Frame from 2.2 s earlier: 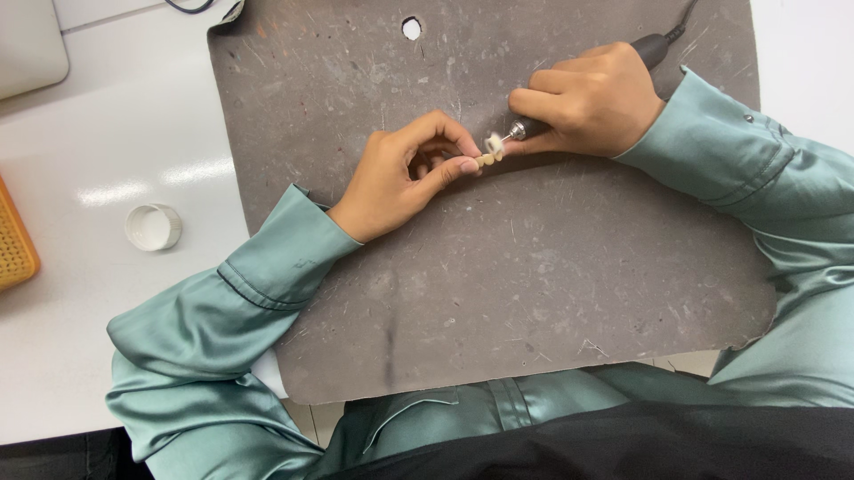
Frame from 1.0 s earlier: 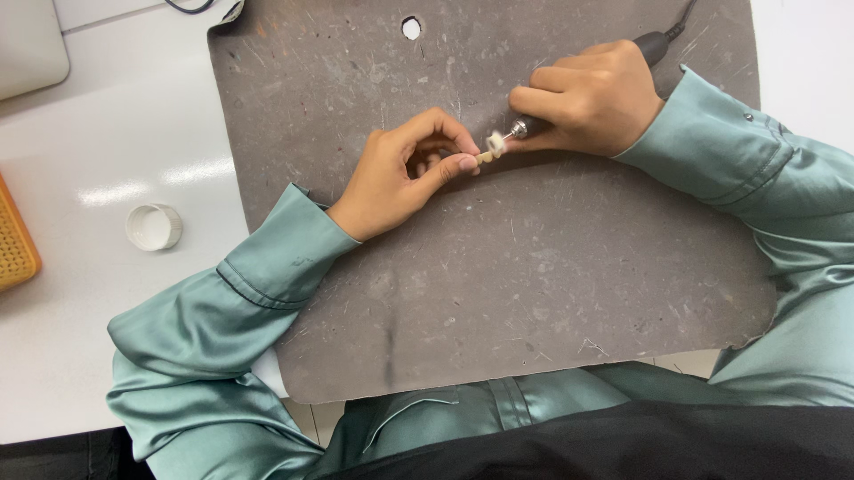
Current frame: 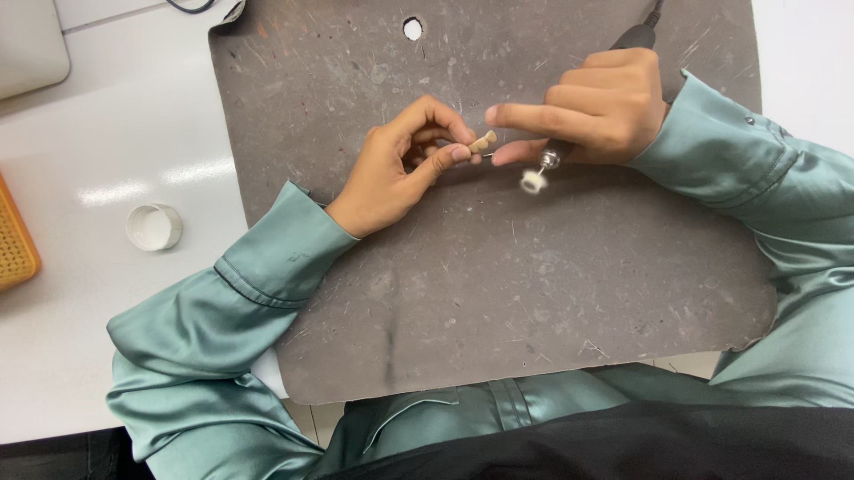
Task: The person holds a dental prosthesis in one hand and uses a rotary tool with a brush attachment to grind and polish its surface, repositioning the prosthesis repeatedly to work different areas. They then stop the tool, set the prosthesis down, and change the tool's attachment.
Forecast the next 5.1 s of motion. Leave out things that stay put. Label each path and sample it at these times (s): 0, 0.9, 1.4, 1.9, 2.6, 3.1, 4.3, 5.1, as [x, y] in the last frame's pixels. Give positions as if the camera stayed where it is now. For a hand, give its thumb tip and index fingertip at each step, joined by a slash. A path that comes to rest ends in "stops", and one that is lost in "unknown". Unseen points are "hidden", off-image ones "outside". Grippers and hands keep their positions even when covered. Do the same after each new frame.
dental prosthesis (row of teeth): [482, 143] [487, 150] [490, 155] [490, 161] [490, 159] [489, 159] [478, 146] [476, 163]
black corded rotary tool: [598, 91] [597, 102] [595, 88] [588, 93] [592, 89] [595, 88] [584, 104] [584, 105]
white polishing brush attachment: [534, 180] [540, 198] [512, 157] [502, 157] [511, 152] [507, 140] [518, 189] [519, 187]
left hand: [462, 151]/[462, 138] [465, 161]/[467, 149] [467, 165]/[466, 155] [469, 170]/[470, 159] [465, 160]/[475, 154] [467, 162]/[474, 154] [467, 159]/[472, 143] [470, 162]/[475, 146]
right hand: [515, 160]/[505, 115] [516, 151]/[520, 135] [509, 167]/[551, 117] [508, 169]/[543, 120] [508, 162]/[547, 115] [511, 162]/[547, 108] [501, 175]/[510, 141] [507, 167]/[488, 137]

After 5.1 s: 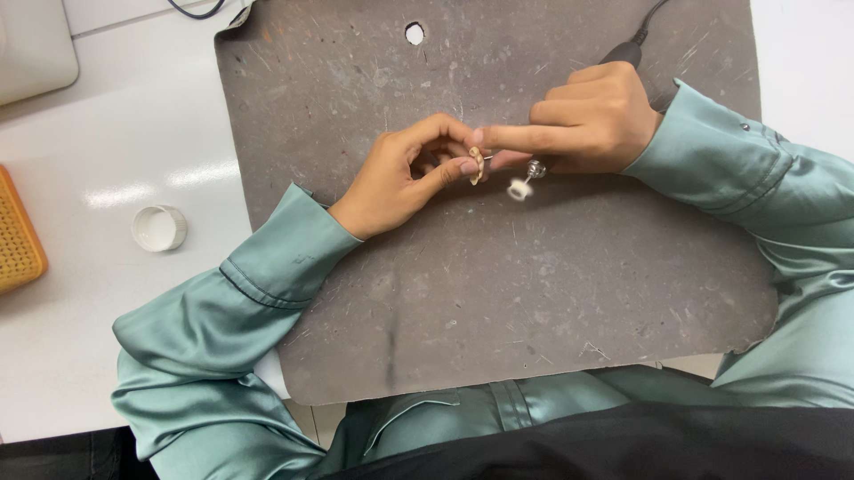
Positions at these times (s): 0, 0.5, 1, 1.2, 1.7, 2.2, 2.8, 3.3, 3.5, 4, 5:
white polishing brush attachment: [520, 189] [516, 194] [519, 187] [509, 171] [503, 152] [501, 154] [498, 151] stops
left hand: [472, 164]/[476, 149] [473, 166]/[469, 130] [476, 174]/[475, 148] [475, 177]/[470, 158] [476, 178]/[467, 167] [477, 178]/[463, 171] [479, 180]/[460, 174] [480, 181]/[460, 173] [481, 180]/[460, 173] [480, 175]/[460, 165] [482, 177]/[465, 165]
right hand: [508, 170]/[489, 140] [512, 160]/[492, 146] [502, 171]/[500, 140] [502, 168]/[512, 126] [505, 162]/[533, 117] stops

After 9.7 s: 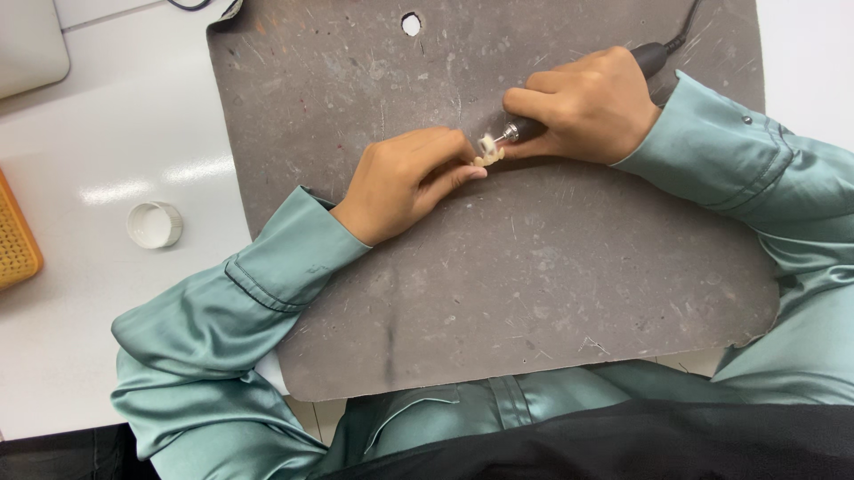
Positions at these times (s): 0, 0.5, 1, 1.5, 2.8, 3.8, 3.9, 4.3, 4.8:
dental prosthesis (row of teeth): [490, 159] [478, 146] [480, 144] [482, 149] [483, 149] [482, 144] [482, 145] [481, 148] [483, 141]
white polishing brush attachment: [488, 143] [496, 132] [497, 126] [498, 130] [501, 151] [539, 182] stops
left hand: [482, 174]/[464, 162] [476, 162]/[458, 151] [479, 167]/[461, 153] [480, 170]/[464, 157] [474, 169]/[477, 153] [475, 159]/[487, 156] [477, 160]/[487, 159] [476, 162]/[485, 168] [473, 158]/[478, 169]
right hand: [498, 165]/[530, 113] [504, 162]/[545, 108] [503, 147]/[545, 104] [504, 149]/[546, 106] [504, 162]/[544, 116] [513, 153]/[495, 126] [512, 152]/[495, 127] [514, 153]/[490, 131] [517, 151]/[511, 132]

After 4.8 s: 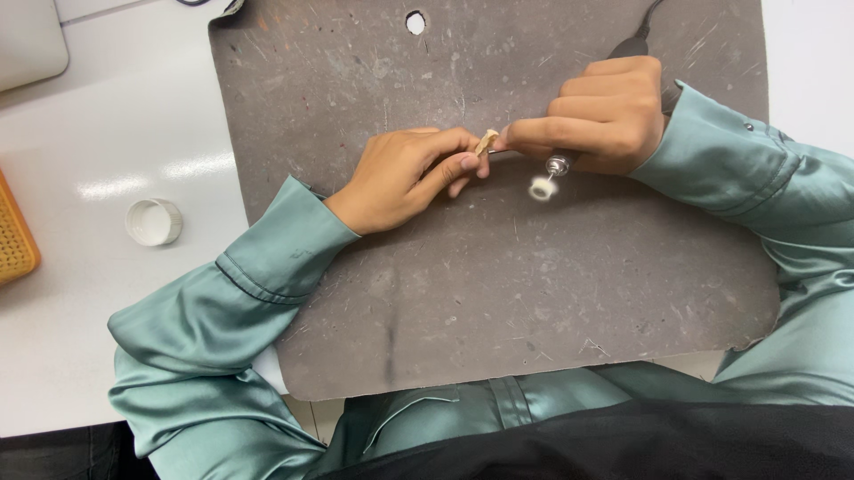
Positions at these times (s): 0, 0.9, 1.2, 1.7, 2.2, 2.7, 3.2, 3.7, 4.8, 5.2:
dental prosthesis (row of teeth): [486, 141] [482, 148] [479, 147] [478, 145] hidden hidden hidden hidden [406, 83] [406, 83]
black corded rotary tool: [599, 103] [587, 94] [580, 83] [574, 103] [523, 160] [497, 136] [500, 146] [493, 145] [418, 161] [422, 164]
white polishing brush attachment: [543, 188] [504, 158] [483, 130] [509, 87] [515, 21] [577, 20] [575, 52] [561, 46] [515, 173] [524, 172]
left hand: [475, 158]/[480, 169] [472, 150]/[467, 138] [474, 149]/[475, 130] [478, 157]/[469, 140] [498, 197]/[478, 169] [479, 164]/[496, 161] [496, 193]/[472, 220] [503, 199]/[492, 206] [456, 179]/[422, 150] [457, 182]/[421, 154]
right hand: [519, 151]/[513, 133] [504, 126]/[509, 104] [524, 112]/[519, 83] [519, 111]/[524, 88] [535, 121]/[490, 99] [518, 151]/[478, 100] [508, 174]/[484, 146] [507, 149]/[487, 129] [513, 178]/[518, 166] [523, 177]/[529, 169]

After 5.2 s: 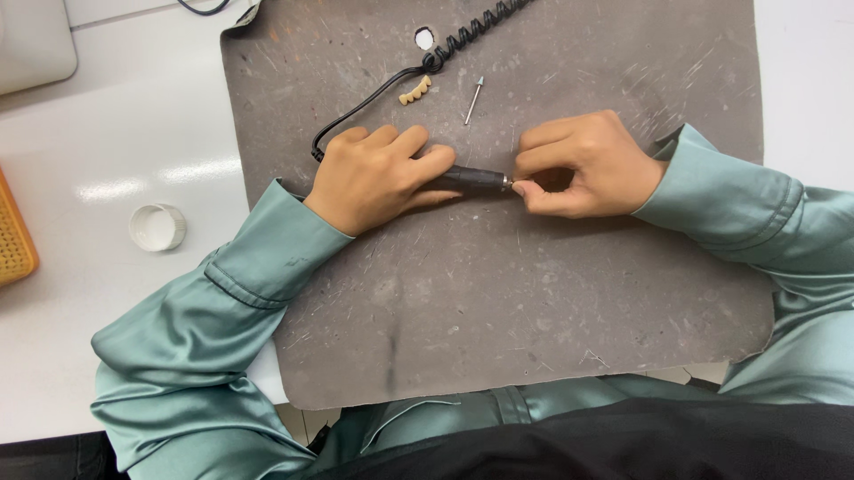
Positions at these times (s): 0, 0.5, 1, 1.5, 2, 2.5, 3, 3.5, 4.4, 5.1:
black corded rotary tool: [424, 173] [421, 172] [415, 168] [419, 197] [423, 199] [367, 165] [390, 171] [385, 158] [381, 155] [373, 152]
white polishing brush attachment: [524, 184] [531, 184] [528, 177] [528, 211] [534, 209] [552, 153] [535, 140] [535, 140] [535, 140] hidden
green-tipped metal bur: [474, 100] [474, 100] [474, 100] [474, 100] [474, 100] [474, 100] [467, 101] [474, 102] [489, 134] [479, 134]
left hand: [458, 192]/[423, 164] [457, 193]/[422, 164] [456, 187]/[421, 158] [451, 215]/[422, 190] [449, 220]/[415, 191] [410, 178]/[379, 143] [428, 183]/[392, 159] [425, 172]/[392, 136] [422, 169]/[389, 133] [414, 164]/[384, 130]
right hand: [523, 188]/[529, 180] [534, 188]/[542, 183] [537, 179]/[546, 176] [532, 219]/[541, 213] [570, 197]/[593, 197] [554, 163]/[547, 135] [479, 93]/[484, 77] [490, 100]/[495, 89] [507, 126]/[506, 120] [499, 137]/[500, 123]

